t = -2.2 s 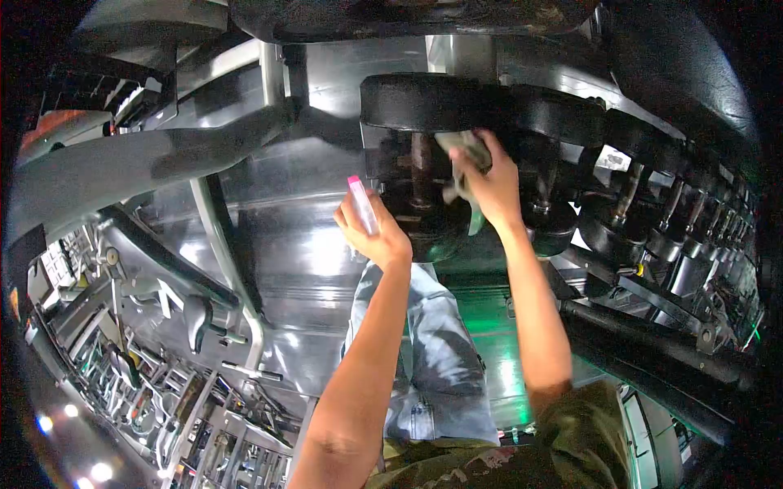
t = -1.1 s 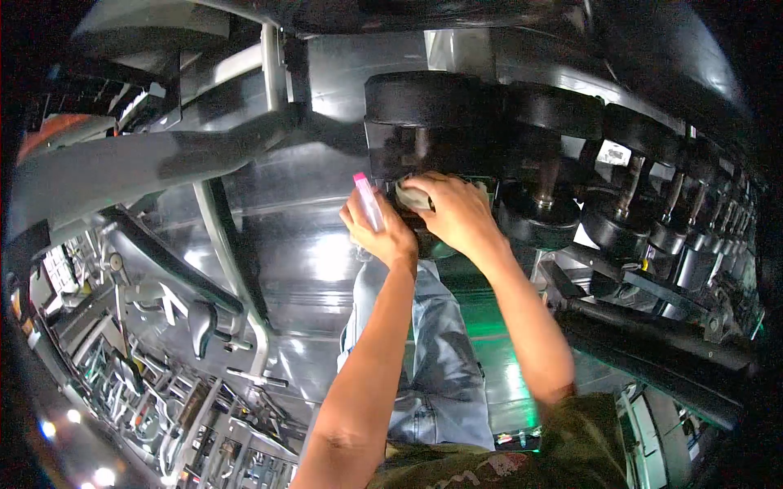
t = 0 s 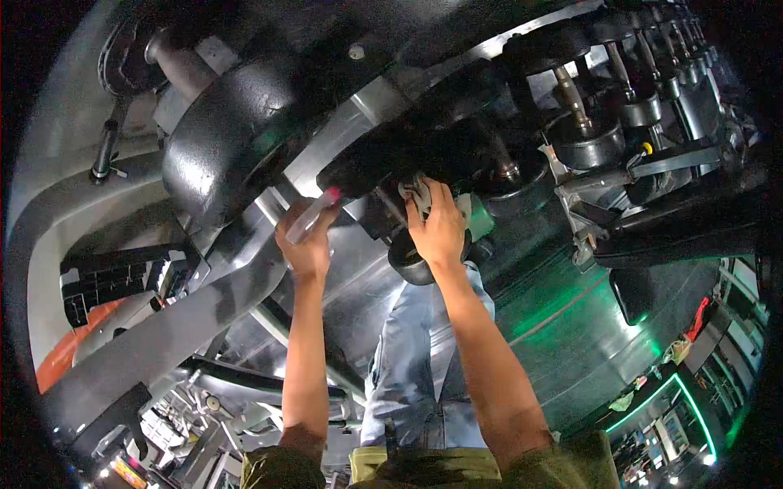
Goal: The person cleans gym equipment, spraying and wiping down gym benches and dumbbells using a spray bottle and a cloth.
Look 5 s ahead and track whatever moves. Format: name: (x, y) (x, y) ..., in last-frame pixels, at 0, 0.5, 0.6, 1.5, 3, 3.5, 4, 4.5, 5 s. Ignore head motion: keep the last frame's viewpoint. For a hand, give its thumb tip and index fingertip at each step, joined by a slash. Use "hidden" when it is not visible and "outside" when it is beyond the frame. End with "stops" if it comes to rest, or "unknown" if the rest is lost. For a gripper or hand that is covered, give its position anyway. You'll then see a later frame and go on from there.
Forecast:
clear spray bottle with pink nozzle: (311, 220) (333, 251) (347, 259) (381, 256) (375, 284) (377, 276) (381, 261) stops
olive-grey cleaning cloth: (418, 196) (424, 192) (423, 190) (415, 140) (366, 172) (377, 162) (359, 170) (395, 163) (470, 199)
left hand: (333, 206)/(324, 203) (346, 231)/(343, 235) (352, 239)/(352, 240) (390, 233)/(368, 234) (399, 228)/(372, 235) (402, 225)/(373, 232) (389, 229)/(371, 231) (391, 233)/(368, 232) (382, 227)/(367, 233)
right hand: (411, 199)/(427, 176) (415, 193)/(431, 174) (417, 191)/(433, 173) (393, 141)/(400, 116) (318, 204)/(320, 195) (328, 209)/(310, 198) (317, 195)/(302, 185) (394, 177)/(388, 157) (472, 187)/(480, 170)

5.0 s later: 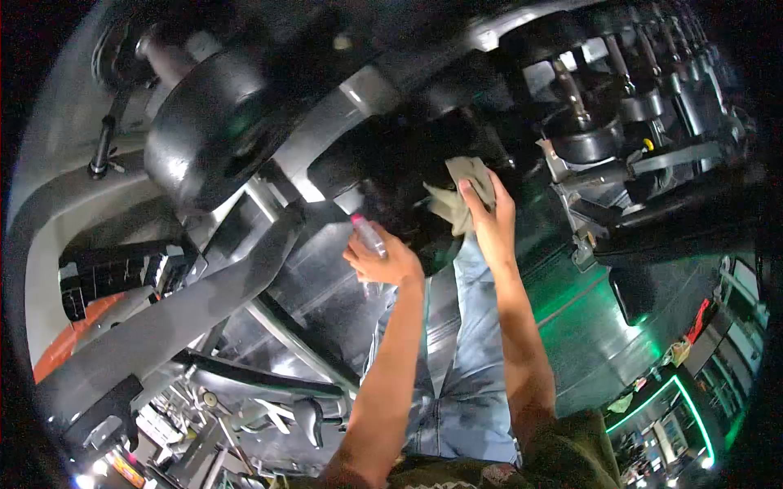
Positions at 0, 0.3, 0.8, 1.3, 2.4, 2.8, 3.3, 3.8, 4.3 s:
clear spray bottle with pink nozzle: (372, 251) (355, 247) (489, 235) (503, 244) (476, 264) (474, 265) (469, 263) (466, 267) (465, 271)
olive-grey cleaning cloth: (462, 192) (555, 243) (552, 251) (544, 197) (539, 156) (539, 191) (526, 206) (529, 227) (501, 210)
left hand: (373, 221)/(359, 227) (365, 226)/(361, 225) (514, 218)/(501, 219) (525, 232)/(512, 236) (486, 249)/(471, 233) (480, 236)/(471, 233) (478, 240)/(466, 228) (476, 240)/(468, 227) (475, 240)/(462, 224)
right hand: (464, 179)/(474, 162) (562, 233)/(563, 221) (552, 245)/(557, 234) (540, 207)/(562, 190) (541, 146)/(539, 155) (530, 193)/(550, 181) (507, 220)/(530, 204) (515, 242)/(528, 225) (466, 223)/(467, 212)

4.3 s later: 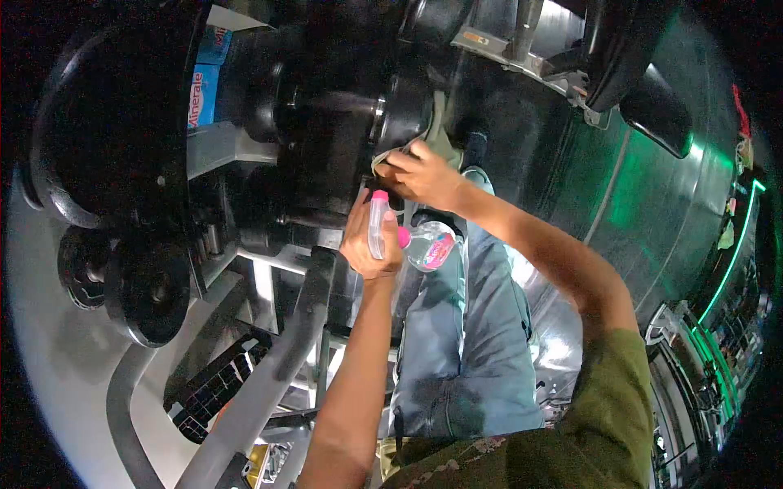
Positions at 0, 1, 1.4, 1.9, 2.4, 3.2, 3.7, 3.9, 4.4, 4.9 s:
olive-grey cleaning cloth: (425, 147) (441, 143) (432, 106) (432, 109) (439, 154) (369, 78) (383, 84) (382, 81) (368, 101) (382, 94)
right hand: (399, 186)/(392, 175) (435, 134)/(444, 119) (425, 97)/(433, 87) (417, 109)/(432, 95) (434, 149)/(436, 134) (376, 84)/(377, 75) (384, 91)/(386, 71) (379, 88)/(382, 75) (368, 119)/(368, 102) (358, 143)/(363, 142)

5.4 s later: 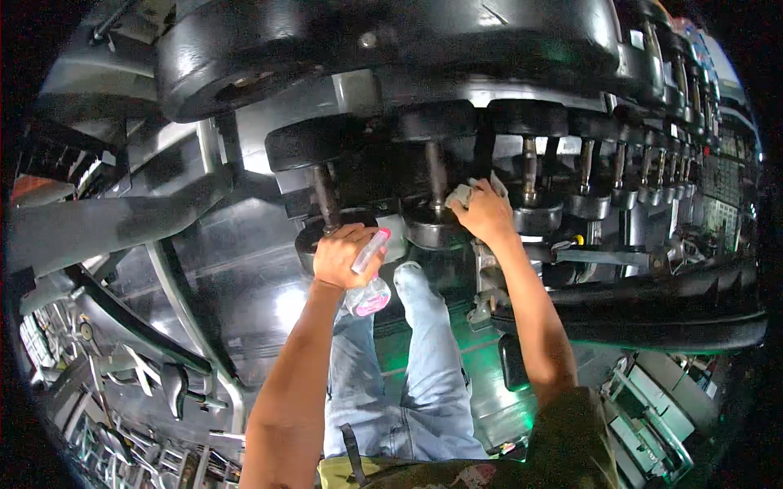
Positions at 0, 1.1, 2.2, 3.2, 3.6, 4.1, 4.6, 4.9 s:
clear spray bottle with pink nozzle: (368, 276) (407, 230) (389, 245) stops
olive-grey cleaning cloth: (472, 193) (467, 191) (465, 188) (455, 177) (423, 164) (467, 163) (451, 160) (428, 163)
left hand: (381, 248)/(380, 231) (417, 193)/(411, 197) (377, 214)/(364, 212) stops
right hand: (451, 198)/(466, 190) (455, 190)/(466, 178) (452, 186)/(466, 175) (448, 185)/(450, 165) (437, 172)/(421, 152) (479, 143)/(470, 142) (461, 136)/(456, 135) (448, 138)/(439, 140)

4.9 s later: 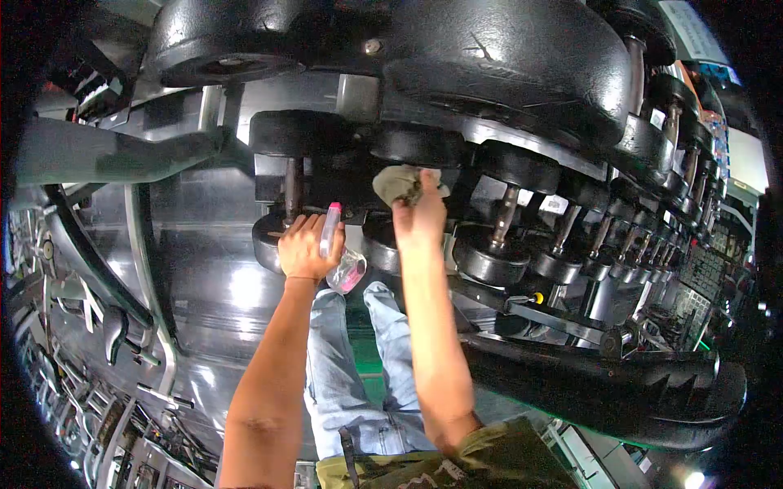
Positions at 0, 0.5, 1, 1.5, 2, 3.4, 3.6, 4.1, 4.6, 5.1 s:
clear spray bottle with pink nozzle: (341, 254) (341, 253) (339, 254) (336, 253) (336, 254) (341, 251) (342, 251) (344, 255) (344, 259) (466, 300)
olive-grey cleaning cloth: (401, 185) (353, 168) (363, 183) (430, 131) (424, 136) (437, 191) (437, 201) (434, 188) (459, 250) (505, 326)
left hand: (339, 224)/(326, 219) (338, 223)/(325, 219) (339, 224)/(327, 217) (337, 224)/(326, 220) (338, 222)/(327, 218) (340, 222)/(325, 223) (339, 223)/(325, 224) (340, 225)/(326, 221) (347, 231)/(338, 219) (487, 302)/(472, 297)
right hand: (429, 166)/(420, 165) (380, 158)/(370, 148) (387, 165)/(373, 160) (368, 138)/(361, 124) (414, 156)/(425, 139) (463, 165)/(456, 158) (461, 176)/(462, 169) (465, 154)/(457, 158) (477, 250)/(469, 238) (512, 321)/(508, 313)

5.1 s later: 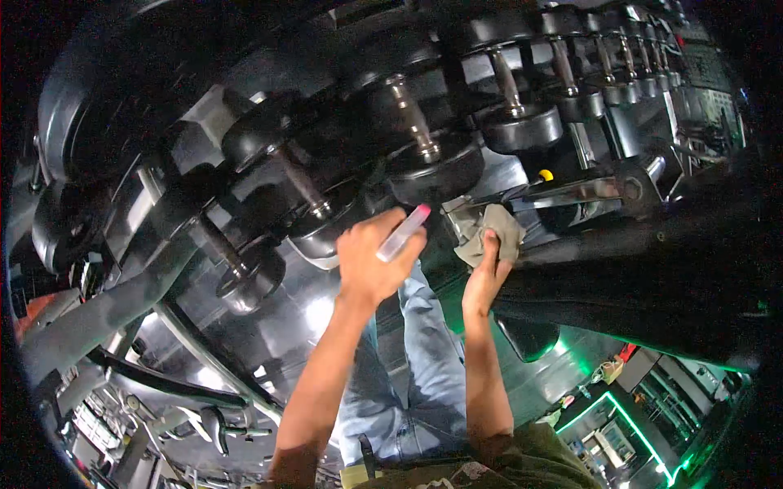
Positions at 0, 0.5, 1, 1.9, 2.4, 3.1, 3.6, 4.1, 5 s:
clear spray bottle with pink nozzle: (394, 242) (384, 234) (369, 239) (369, 237) (368, 238) (366, 239) (368, 238) (380, 224) (379, 241)
olive-grey cleaning cloth: (492, 237) (455, 192) (494, 149) (490, 145) (451, 194) (433, 192) (448, 186) (422, 203) (472, 200)
left hand: (420, 229)/(404, 233) (409, 217)/(400, 214) (376, 213)/(367, 205) (371, 202)/(366, 194) (370, 201)/(365, 192) (367, 203)/(363, 193) (366, 199)/(361, 188) (373, 199)/(363, 191) (384, 205)/(366, 199)
right hand: (492, 228)/(492, 219) (439, 194)/(456, 177) (487, 136)/(478, 136) (487, 135)/(482, 142) (432, 196)/(444, 181) (440, 201)/(433, 187) (379, 200)/(384, 195) (424, 210)/(416, 190) (474, 189)/(471, 183)

